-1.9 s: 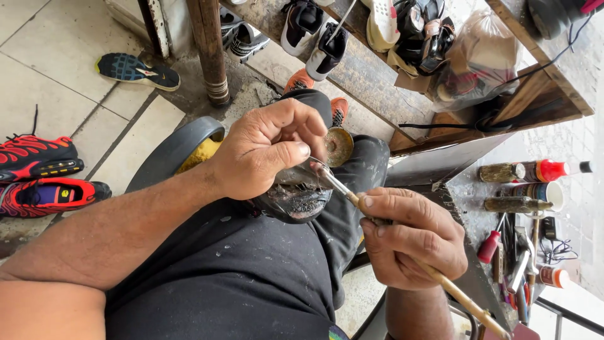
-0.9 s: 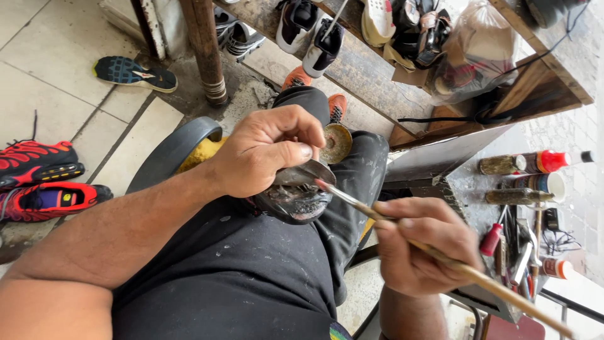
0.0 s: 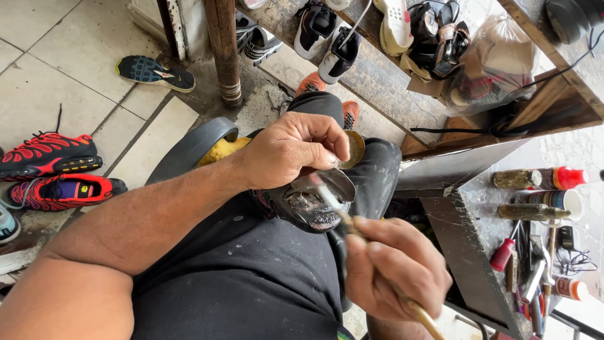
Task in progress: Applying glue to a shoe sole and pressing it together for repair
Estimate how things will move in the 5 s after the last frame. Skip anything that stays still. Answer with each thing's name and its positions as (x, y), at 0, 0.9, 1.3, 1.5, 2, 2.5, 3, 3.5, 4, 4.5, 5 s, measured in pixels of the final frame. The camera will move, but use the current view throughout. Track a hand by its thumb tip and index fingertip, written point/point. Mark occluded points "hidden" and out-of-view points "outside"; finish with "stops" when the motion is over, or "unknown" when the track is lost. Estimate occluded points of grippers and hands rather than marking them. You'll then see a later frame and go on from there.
black sneaker with pink stitching: (307, 200) (303, 199) (301, 201) (299, 203) (303, 203) (304, 203) (308, 192) (320, 195) (337, 186) (341, 181) (342, 181)
wooden-handled glue brush: (385, 269) (394, 273) (364, 269) (384, 272) (406, 264) (457, 282) (451, 276) (467, 294) (417, 264) (442, 270) (443, 245)
left hand: (334, 161)/(343, 158) (337, 155)/(345, 155) (333, 157)/(343, 156) (337, 161)/(345, 161) (331, 157)/(340, 157) (321, 173)/(337, 185) (265, 236)/(329, 171) (295, 238)/(342, 174) (326, 235)/(364, 157) (331, 227)/(370, 153) (322, 224)/(371, 155)
right hand: (354, 235)/(376, 251) (359, 238)/(367, 258) (336, 239)/(337, 255) (345, 236)/(347, 255) (378, 221)/(390, 242) (397, 234)/(417, 248) (392, 232)/(413, 245) (411, 242)/(420, 258) (381, 215)/(396, 229) (383, 224)/(400, 232) (376, 216)/(388, 226)

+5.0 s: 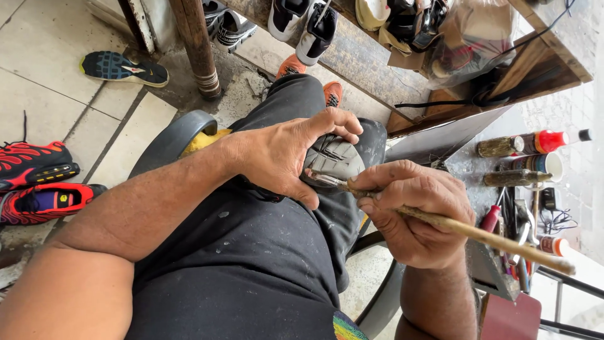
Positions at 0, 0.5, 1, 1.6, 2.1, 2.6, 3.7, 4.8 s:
black sneaker with pink stitching: (328, 164) (318, 152) (309, 139) (304, 151) (306, 150) (314, 158) (295, 193) (292, 160)
wooden-handled glue brush: (436, 220) (406, 180) (359, 182) (357, 193) (357, 205) (374, 225) (344, 262) (371, 207)
left hand: (312, 210)/(357, 134) (323, 185)/(345, 140) (326, 154)/(330, 118) (323, 156)/(324, 124) (320, 156)/(321, 127) (324, 188)/(322, 145) (295, 220)/(295, 216) (284, 192)/(278, 151)
right hand: (366, 197)/(379, 206) (363, 178)/(366, 140) (323, 144)/(334, 110) (321, 151)/(325, 122) (322, 151)/(332, 130) (340, 175)/(349, 167) (327, 246)/(315, 256) (319, 176)/(327, 154)

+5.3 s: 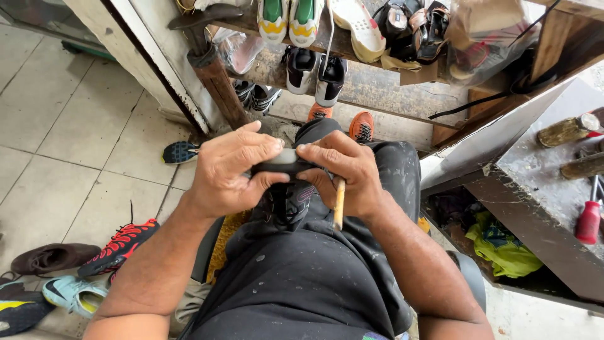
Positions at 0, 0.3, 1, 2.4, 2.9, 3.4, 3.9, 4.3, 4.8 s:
black sneaker with pink stitching: (286, 179) (292, 185) (298, 182) (297, 174) (311, 179) (311, 180) (311, 178) (311, 179) (309, 182)
wooden-handled glue brush: (339, 196) (365, 152) (414, 158) (406, 146) (406, 153) (394, 152) (405, 161) (390, 153) (382, 184)
left hand: (291, 178)/(283, 149) (285, 130)/(278, 109) (302, 118)/(290, 105) (302, 122)/(284, 109) (328, 129)/(318, 107) (331, 130)/(318, 108) (330, 129)/(320, 106) (332, 130)/(320, 108) (325, 132)/(315, 112)
right hand: (301, 168)/(298, 150) (316, 166)/(313, 139) (401, 140)/(379, 153) (391, 145)/(398, 144) (380, 145)/(395, 143) (364, 139)/(376, 142) (377, 144)/(385, 149) (369, 140)/(378, 143) (355, 164)/(360, 173)

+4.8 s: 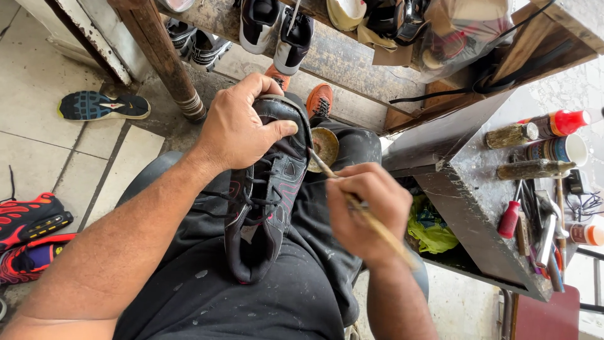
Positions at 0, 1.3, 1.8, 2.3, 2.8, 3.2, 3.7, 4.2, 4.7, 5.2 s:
black sneaker with pink stitching: (267, 187) (260, 172) (256, 172) (257, 174) (263, 176) (262, 181) stops
wooden-handled glue brush: (361, 208) (342, 149) (349, 139) (345, 135) (407, 165) (374, 181) (343, 192) (359, 189) (354, 172) (359, 188)
left hand: (292, 125)/(281, 96) (273, 114)/(249, 83) (268, 114)/(244, 85) (271, 117)/(249, 88) (289, 135)/(255, 89) (278, 130)/(257, 91) (277, 132)/(259, 93) (276, 130)/(260, 92) (279, 135)/(264, 97) (277, 133)/(261, 93)
right hand: (331, 177)/(336, 191) (324, 154)/(328, 154) (333, 147)/(333, 146) (331, 143)/(334, 142) (387, 155)/(400, 160) (346, 162)/(361, 170) (318, 163)/(325, 174) (336, 170)/(350, 179) (329, 155)/(343, 163) (325, 160)/(336, 171)

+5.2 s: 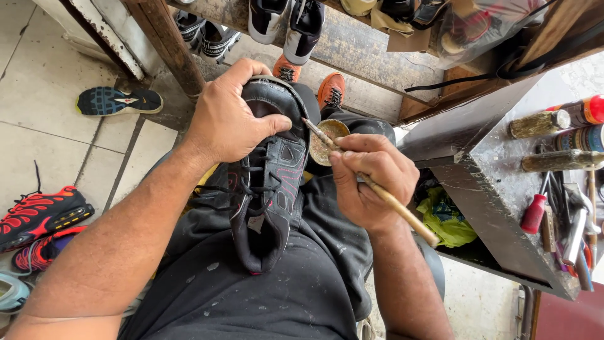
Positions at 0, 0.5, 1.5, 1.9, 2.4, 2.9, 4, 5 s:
wooden-handled glue brush: (370, 182) (376, 148) (362, 144) (357, 141) (385, 188) (363, 181) (373, 175) (364, 148)
left hand: (285, 124)/(268, 82) (268, 117)/(243, 78) (275, 123)/(250, 81) (275, 120)/(250, 79) (279, 120)/(259, 81) (281, 122)/(261, 81) (289, 123)/(274, 81) (282, 146)/(269, 76)
right hand: (334, 152)/(346, 164) (354, 144)/(361, 146) (345, 140)/(348, 141) (343, 143)/(344, 142) (359, 170)/(370, 177) (331, 153)/(340, 164) (333, 151)/(345, 163) (339, 146)/(325, 127)

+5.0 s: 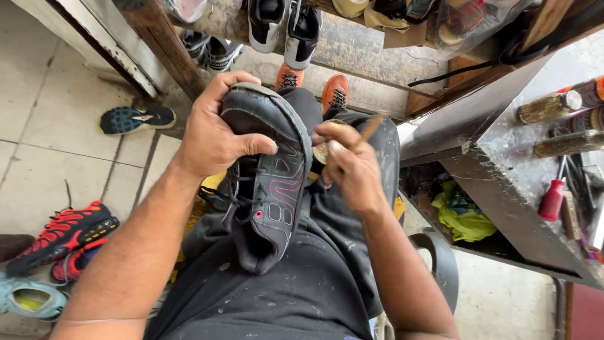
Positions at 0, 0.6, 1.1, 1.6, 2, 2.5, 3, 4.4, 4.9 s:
black sneaker with pink stitching: (269, 178) (274, 187) (282, 194) (287, 209) (283, 222) (288, 218) (286, 207) (233, 166) hidden
wooden-handled glue brush: (357, 146) (335, 147) (334, 150) (362, 133) (352, 131) (359, 126) (356, 137) (303, 227) (303, 227)
left hand: (274, 150)/(257, 86) (288, 154)/(258, 94) (311, 166)/(288, 107) (311, 177)/(304, 131) (322, 184)/(315, 152) (325, 173)/(321, 143) (311, 152)/(302, 123) (261, 128)/(269, 123) unknown
right hand: (332, 146)/(319, 130) (313, 148)/(295, 157) (323, 138)/(319, 158) (337, 135)/(337, 171) (320, 148)/(348, 175) (338, 138)/(338, 166) (326, 144)/(314, 157) (573, 151)/(601, 138) outside

